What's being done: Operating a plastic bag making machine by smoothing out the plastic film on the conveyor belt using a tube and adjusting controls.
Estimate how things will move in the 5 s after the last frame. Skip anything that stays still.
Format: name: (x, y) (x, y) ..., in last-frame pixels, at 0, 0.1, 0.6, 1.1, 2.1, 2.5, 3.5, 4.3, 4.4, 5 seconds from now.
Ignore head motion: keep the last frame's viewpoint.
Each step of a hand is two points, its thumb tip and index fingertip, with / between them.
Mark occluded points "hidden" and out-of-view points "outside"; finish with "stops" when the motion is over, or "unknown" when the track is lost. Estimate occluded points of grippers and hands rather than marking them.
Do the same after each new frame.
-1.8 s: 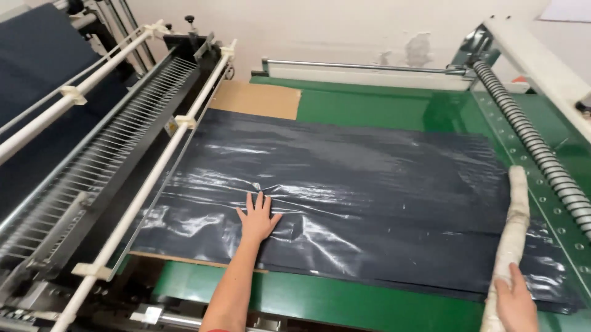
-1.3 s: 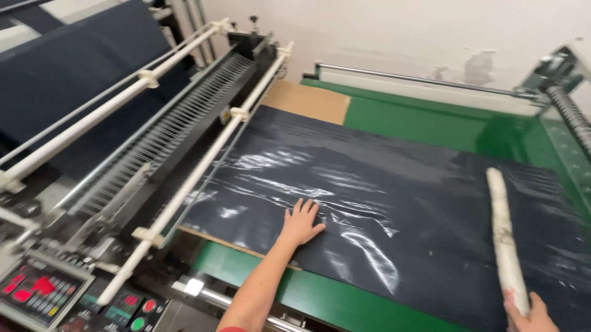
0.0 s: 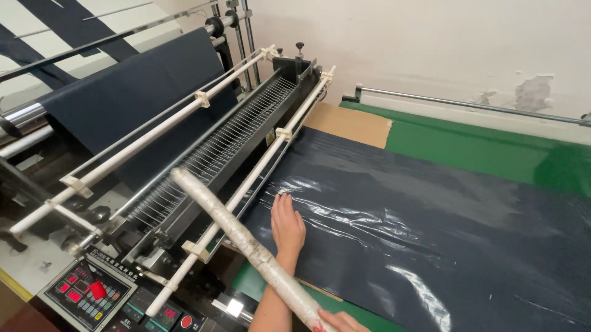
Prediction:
white plastic-wrapped tube: (251, 249) (274, 237) outside outside (422, 238) outside (328, 217) outside outside (360, 224)
left hand: (294, 212)/(290, 196) (298, 216)/(293, 199) (345, 237)/(338, 218) (354, 241)/(347, 220) (329, 223)/(320, 206) (350, 242)/(342, 221) (314, 208)/(310, 193) (351, 243)/(345, 227) (351, 243)/(344, 226) (319, 211)/(314, 199)
right hand: (318, 330)/(317, 309) (339, 329)/(334, 302) outside outside (443, 306)/(443, 286) outside (370, 293)/(362, 262) outside outside (397, 311)/(394, 282)

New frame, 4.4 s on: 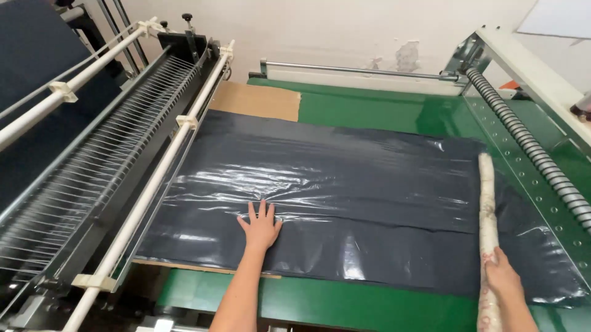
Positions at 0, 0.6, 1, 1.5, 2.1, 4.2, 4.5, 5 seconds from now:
white plastic-wrapped tube: (489, 235) (284, 200) (304, 202) (495, 241) (355, 194) (276, 189) (247, 203) (307, 211)
left hand: (281, 220)/(272, 205) (241, 197)/(234, 186) (243, 201)/(233, 189) (285, 219)/(274, 202) (277, 203)/(273, 191) (261, 202)/(258, 209) (243, 198)/(237, 203) (248, 202)/(243, 195)
right hand: (490, 260)/(497, 247) (330, 270)/(323, 246) (335, 258)/(331, 238) (494, 265)/(500, 254) (378, 245)/(375, 223) (316, 258)/(316, 241) (292, 279)/(286, 252) (334, 261)/(330, 238)

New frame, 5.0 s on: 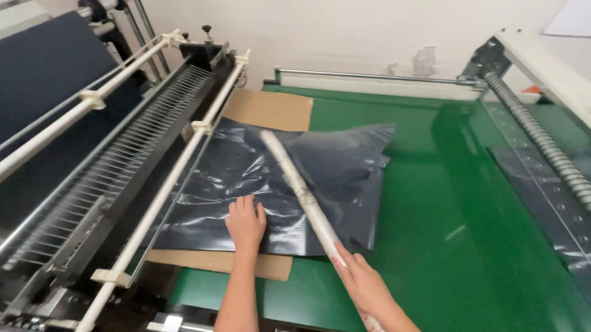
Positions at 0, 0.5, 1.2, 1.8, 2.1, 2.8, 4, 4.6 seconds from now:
white plastic-wrapped tube: (314, 214) (491, 254) (486, 237) (256, 215) (236, 216) (471, 267) (262, 216) (501, 258)
left hand: (258, 205)/(253, 198) (307, 232)/(298, 211) (314, 245)/(306, 227) (236, 202)/(222, 190) (213, 203)/(207, 193) (291, 220)/(281, 202) (234, 206)/(234, 194) (289, 223)/(280, 206)
right hand: (339, 264)/(336, 242) (504, 293)/(507, 277) (488, 267)/(498, 257) (303, 277)/(291, 256) (281, 287)/(270, 262) (475, 268)/(476, 254) (306, 284)/(296, 262) (507, 269)/(507, 259)

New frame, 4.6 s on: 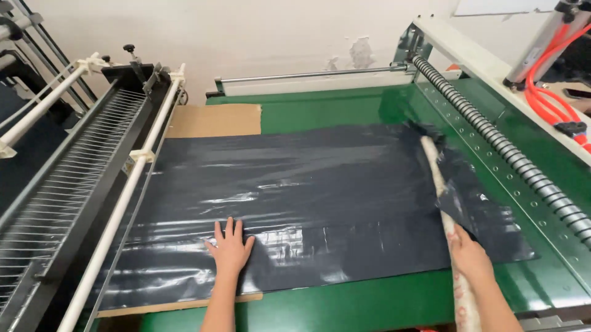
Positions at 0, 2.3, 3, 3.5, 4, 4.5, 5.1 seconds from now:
white plastic-wrapped tube: (450, 226) (348, 179) (252, 228) (323, 194) (376, 169) (204, 234) (430, 206)
left hand: (252, 237)/(240, 221) (228, 229)/(215, 217) (203, 233)/(191, 222) (237, 245)/(224, 231) (225, 227)/(213, 214) (187, 231)/(176, 218) (251, 239)/(235, 223)
right hand: (455, 235)/(455, 225) (382, 239)/(381, 219) (304, 279)/(300, 258) unknown

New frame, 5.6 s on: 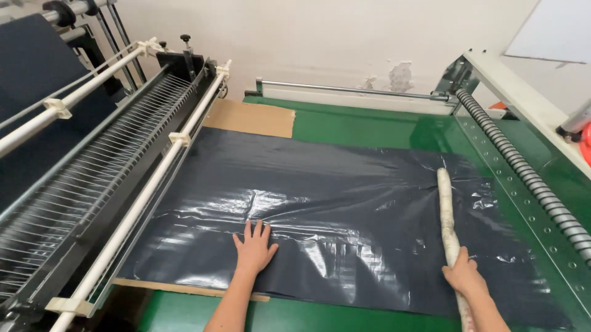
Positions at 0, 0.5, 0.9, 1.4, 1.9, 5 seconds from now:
white plastic-wrapped tube: (451, 242) (260, 223) (331, 221) (481, 248) (348, 196) (473, 224)
left hand: (277, 243)/(268, 225) (227, 216)/(221, 201) (262, 226)/(250, 209) (295, 253)/(285, 230) (273, 227)/(265, 208) (280, 247)/(271, 227)
right hand: (447, 266)/(464, 251) (280, 264)/(270, 231) (340, 256)/(337, 227) (469, 277)/(483, 265) (355, 234)/(358, 205) (463, 259)/(479, 239)

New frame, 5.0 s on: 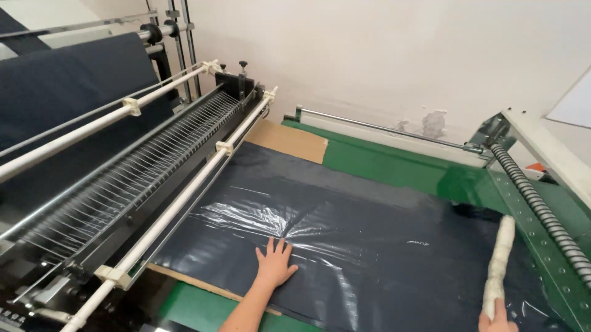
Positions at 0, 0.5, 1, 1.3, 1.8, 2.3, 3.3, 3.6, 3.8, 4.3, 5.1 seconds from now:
white plastic-wrapped tube: (497, 275) (456, 244) (370, 267) (488, 291) (496, 296) (287, 247) (319, 246) (322, 245) (320, 247) (280, 247) (443, 274)
left hand: (297, 266)/(290, 245) (283, 238)/(279, 224) (286, 244)/(278, 227) (300, 262)/(291, 242) (303, 263)/(295, 242) (276, 231)/(266, 217) (283, 233)/(283, 233) (283, 232)/(284, 229) (282, 231)/(283, 232) (262, 224)/(263, 221) (299, 263)/(292, 242)
right hand: (484, 311)/(503, 292) (449, 271)/(461, 247) (380, 295)/(378, 268) (485, 311)/(493, 293) (488, 303)/(493, 288) (327, 321)/(319, 286) (339, 313)/(341, 272) (340, 313)/(343, 272) (336, 309)/(339, 271) (305, 303)/(300, 272) (448, 301)/(450, 280)

